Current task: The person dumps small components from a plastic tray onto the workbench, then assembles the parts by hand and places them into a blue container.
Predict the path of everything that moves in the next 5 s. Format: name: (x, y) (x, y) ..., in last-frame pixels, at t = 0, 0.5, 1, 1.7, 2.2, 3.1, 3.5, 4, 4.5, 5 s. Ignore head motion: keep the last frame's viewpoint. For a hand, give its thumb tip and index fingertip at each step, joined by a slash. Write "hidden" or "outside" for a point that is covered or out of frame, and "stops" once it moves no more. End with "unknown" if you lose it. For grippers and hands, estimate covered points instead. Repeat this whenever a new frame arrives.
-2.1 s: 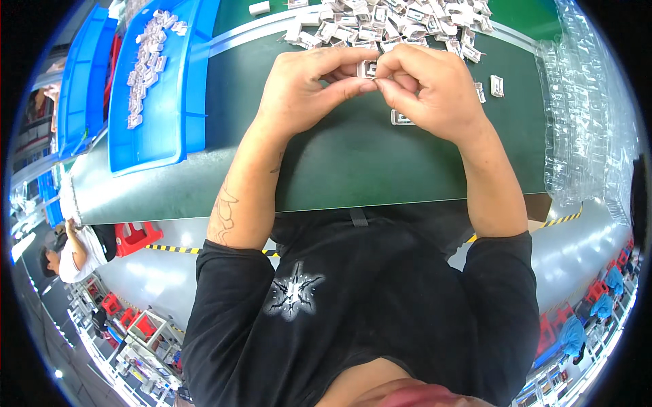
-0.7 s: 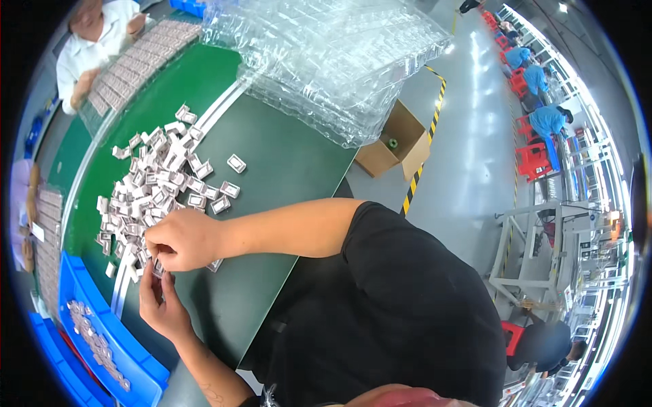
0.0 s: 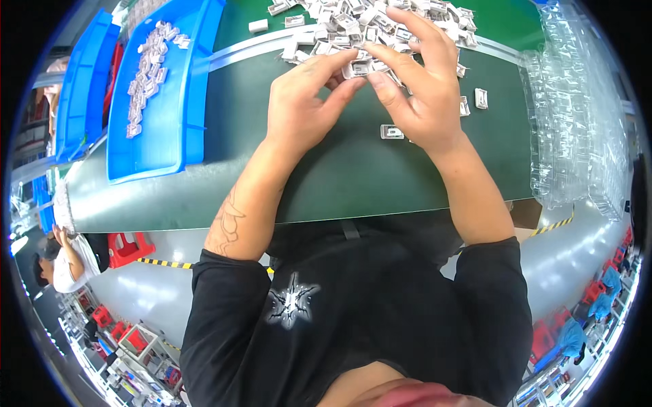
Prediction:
small white plastic housing with wire: (392, 132) (392, 132) (383, 120) (376, 90) (362, 83) hidden hidden hidden hidden hidden
small white plastic housing with wire: hidden hidden hidden hidden hidden hidden (379, 72) (359, 91) stops
left hand: (357, 85)/(354, 55) (228, 52)/(251, 26) (377, 132)/(375, 110) (376, 107)/(370, 81) (363, 99)/(358, 71) (222, 41)/(241, 19) (370, 111)/(374, 68) (356, 104)/(373, 67) (355, 108)/(375, 76) (360, 111)/(373, 79)
right hand: (377, 69)/(373, 39) (411, 100)/(410, 89) (397, 116)/(399, 113) (393, 84)/(392, 83) (387, 94)/(383, 83) (417, 69)/(423, 65) (379, 92)/(389, 90) (372, 113)/(377, 101) (368, 115)/(374, 102) (378, 104)/(379, 96)

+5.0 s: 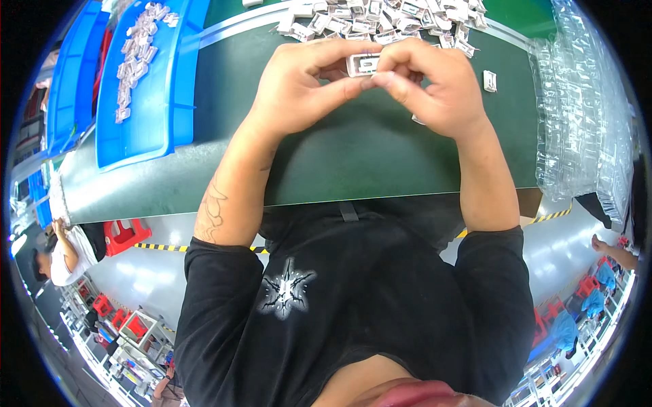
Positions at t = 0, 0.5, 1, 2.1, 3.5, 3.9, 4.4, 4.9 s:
small white plastic housing with wire: (364, 65) (359, 56) (360, 63) (362, 61) (138, 96) stops
small white plastic housing with wire: hidden hidden hidden hidden (367, 52) (360, 50) (365, 60) (355, 43)
left hand: (361, 87)/(376, 53) (356, 72)/(362, 37) (361, 81)/(374, 47) (356, 71)/(363, 48) (369, 68)/(369, 34) (360, 70)/(360, 34) (362, 77)/(364, 41) (355, 58)/(354, 26)
right hand: (381, 80)/(383, 70) (395, 55)/(395, 47) (379, 68)/(378, 60) (370, 60)/(374, 56) (375, 78)/(376, 60) (369, 79)/(373, 61) (374, 86)/(382, 74) (392, 49)/(395, 43)

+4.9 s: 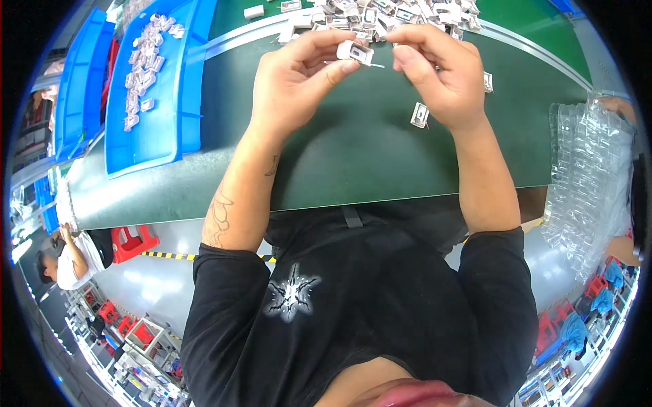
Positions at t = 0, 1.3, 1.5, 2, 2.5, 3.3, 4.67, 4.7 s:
small white plastic housing with wire: (356, 53) (369, 57) (370, 55) (366, 52) (371, 56) (364, 65) hidden hidden
left hand: (356, 67)/(354, 36) (371, 72)/(368, 49) (370, 68)/(367, 44) (366, 66)/(361, 38) (374, 74)/(374, 41) (355, 64)/(371, 47) (345, 62)/(329, 44) (348, 62)/(332, 43)

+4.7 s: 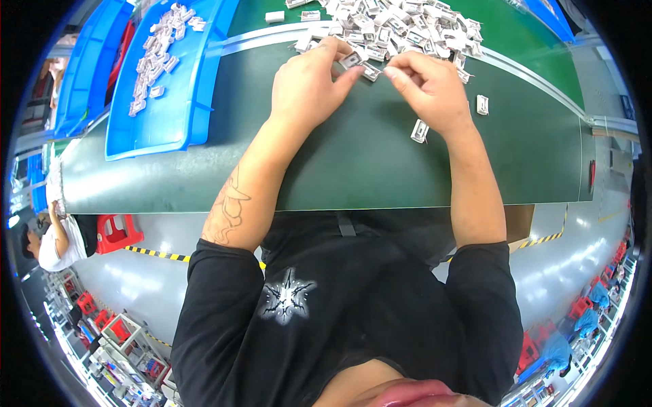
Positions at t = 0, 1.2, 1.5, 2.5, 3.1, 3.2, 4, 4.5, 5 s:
small white plastic housing with wire: (351, 60) (378, 80) (381, 75) (373, 82) hidden hidden hidden hidden hidden
small white plastic housing with wire: (371, 71) (371, 71) (371, 71) (371, 71) (371, 71) (367, 69) (374, 84) (372, 86) (373, 73)
left hand: (357, 74)/(344, 55) (384, 97)/(379, 71) (385, 91)/(377, 66) (367, 95)/(376, 66) (233, 30)/(253, 7) (338, 66)/(333, 30) (366, 100)/(389, 62) (365, 100)/(387, 65) (363, 82)/(375, 54)
right hand: (387, 74)/(392, 72) (394, 83)/(391, 80) (399, 74)/(398, 72) (382, 103)/(387, 93) (376, 83)/(383, 74) (373, 84)/(382, 78) (383, 95)/(382, 87) (379, 101)/(384, 93) (395, 83)/(397, 78)

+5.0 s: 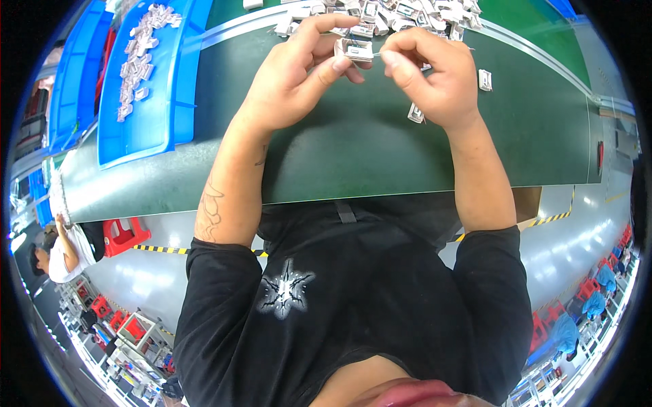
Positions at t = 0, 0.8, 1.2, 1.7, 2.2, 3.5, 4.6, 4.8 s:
small white plastic housing with wire: (354, 50) (363, 58) (360, 51) (134, 33) hidden hidden hidden hidden
left hand: (347, 60)/(358, 29) (352, 73)/(356, 53) (358, 65)/(352, 40) (160, 30)/(177, 4) (330, 37)/(331, 25) (356, 61)/(357, 29) (286, 34)/(291, 16) (299, 40)/(300, 25)
right hand: (383, 59)/(386, 54) (383, 58)/(380, 53) (369, 44)/(380, 36) (424, 11)/(415, 18) (381, 43)/(385, 39) (362, 68)/(362, 53) (401, 30)/(402, 32) (397, 34)/(399, 34)

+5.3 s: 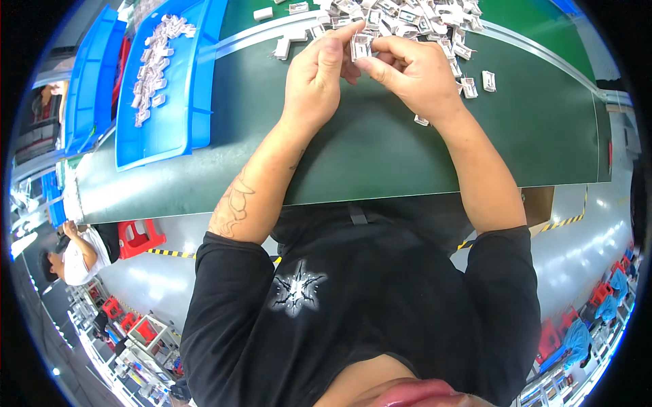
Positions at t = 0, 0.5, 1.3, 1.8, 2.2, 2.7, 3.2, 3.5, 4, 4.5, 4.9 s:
small white plastic housing with wire: (361, 48) (369, 59) (366, 45) (363, 53) (362, 50) hidden hidden hidden hidden hidden hidden
small white plastic housing with wire: hidden hidden hidden hidden hidden (295, 35) (355, 53) (357, 50) (361, 54) (359, 46) (362, 53)
left hand: (352, 44)/(361, 27) (372, 69)/(364, 50) (365, 63)/(354, 38) (360, 70)/(355, 41) (362, 69)/(355, 39) (288, 45)/(267, 35) (343, 63)/(344, 51) (357, 64)/(360, 38) (358, 70)/(359, 42) (356, 62)/(350, 35) (355, 64)/(358, 38)
right hand: (363, 68)/(366, 57) (382, 59)/(380, 53) (399, 44)/(401, 39) (378, 69)/(374, 61) (385, 63)/(389, 60) (395, 46)/(394, 42) (367, 68)/(367, 47) (372, 68)/(369, 58) (371, 74)/(375, 64) (381, 55)/(382, 52) (392, 50)/(388, 44)

